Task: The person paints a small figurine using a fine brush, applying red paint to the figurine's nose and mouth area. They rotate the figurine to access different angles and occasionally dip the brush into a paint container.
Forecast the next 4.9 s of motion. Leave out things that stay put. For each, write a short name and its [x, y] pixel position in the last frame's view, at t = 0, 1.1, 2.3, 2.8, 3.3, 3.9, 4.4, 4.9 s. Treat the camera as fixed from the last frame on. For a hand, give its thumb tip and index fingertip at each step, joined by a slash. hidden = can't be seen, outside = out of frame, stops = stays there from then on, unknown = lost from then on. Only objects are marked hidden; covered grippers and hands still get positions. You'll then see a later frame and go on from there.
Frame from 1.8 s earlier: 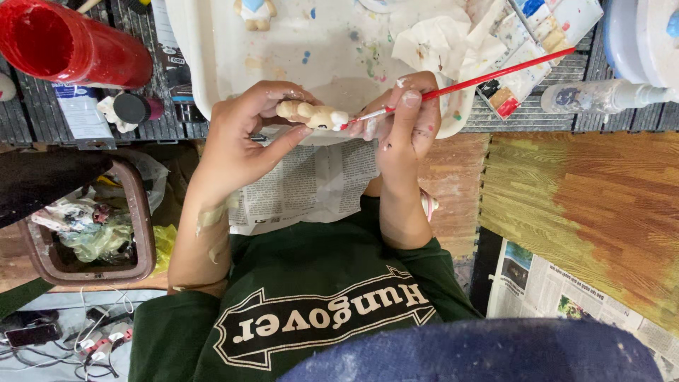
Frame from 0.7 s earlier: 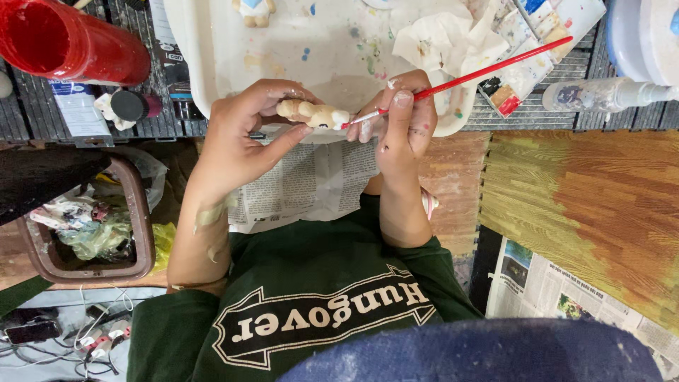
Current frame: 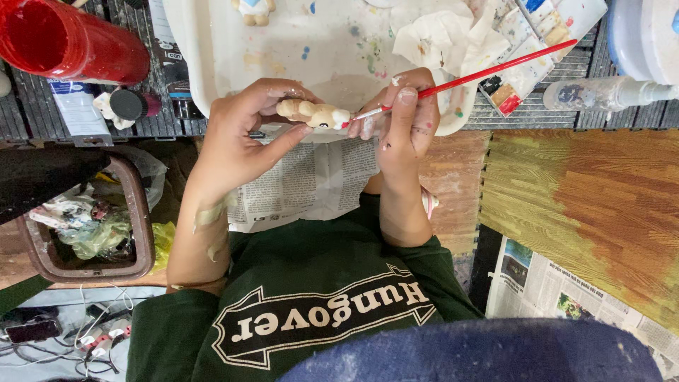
tan bear figurine keychain with red hat: [314, 114] [315, 114] [315, 114] [315, 114] [315, 115] [316, 115] [306, 100] [320, 100]
red fine paintbrush: [460, 82] [461, 82] [465, 86] [450, 161] [452, 162] [455, 152] [363, 127] [378, 115]
left hand: [307, 126]/[303, 91] [307, 126]/[302, 91] [309, 128]/[302, 91] [312, 131]/[301, 90] [312, 132]/[302, 94] [312, 133]/[301, 93] [303, 119]/[287, 76] [301, 117]/[290, 56]
right hand: [407, 89]/[393, 93] [409, 90]/[393, 94] [417, 93]/[401, 92] [400, 136]/[395, 125] [402, 139]/[394, 128] [409, 131]/[402, 118] [308, 135]/[349, 104] [329, 120]/[359, 94]

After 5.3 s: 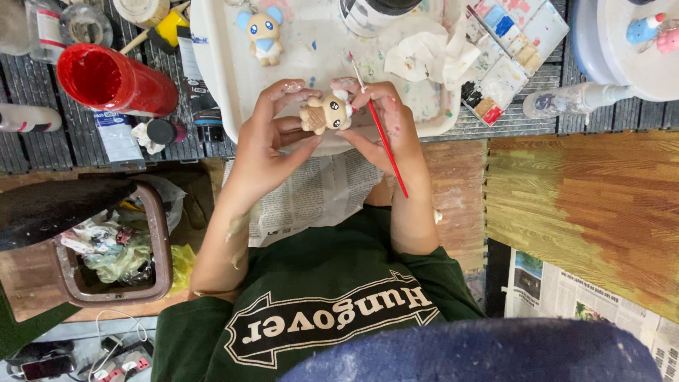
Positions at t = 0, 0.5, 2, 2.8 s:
red fine paintbrush: [379, 126] [374, 129] [397, 135] [452, 140]
left hand: [317, 139]/[298, 79] [325, 137]/[318, 86] [302, 140]/[290, 98] [232, 156]/[236, 167]
right hand: [336, 134]/[358, 96] [336, 133]/[354, 103] [399, 107]/[404, 91] [428, 126]/[430, 122]

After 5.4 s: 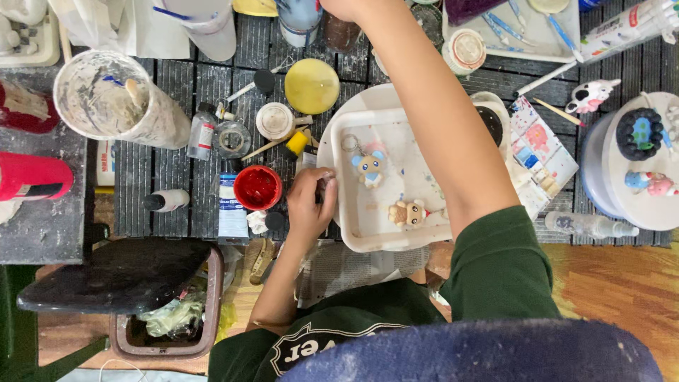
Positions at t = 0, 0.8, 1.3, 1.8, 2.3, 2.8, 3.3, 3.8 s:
red fine paintbrush: hidden hidden [635, 218] [576, 266] [560, 235] [526, 259] [482, 261] [375, 281]
small black bottle with blue band: [319, 217] [319, 217] [319, 217] [319, 217] [319, 217] [319, 217] [291, 233] [262, 291]
left hand: [332, 180]/[329, 173] [329, 185]/[326, 180] [313, 193]/[310, 196] [329, 207]/[341, 208] [328, 218]/[330, 216] [296, 226]/[287, 215] [295, 230]/[276, 217] [258, 297]/[246, 266]

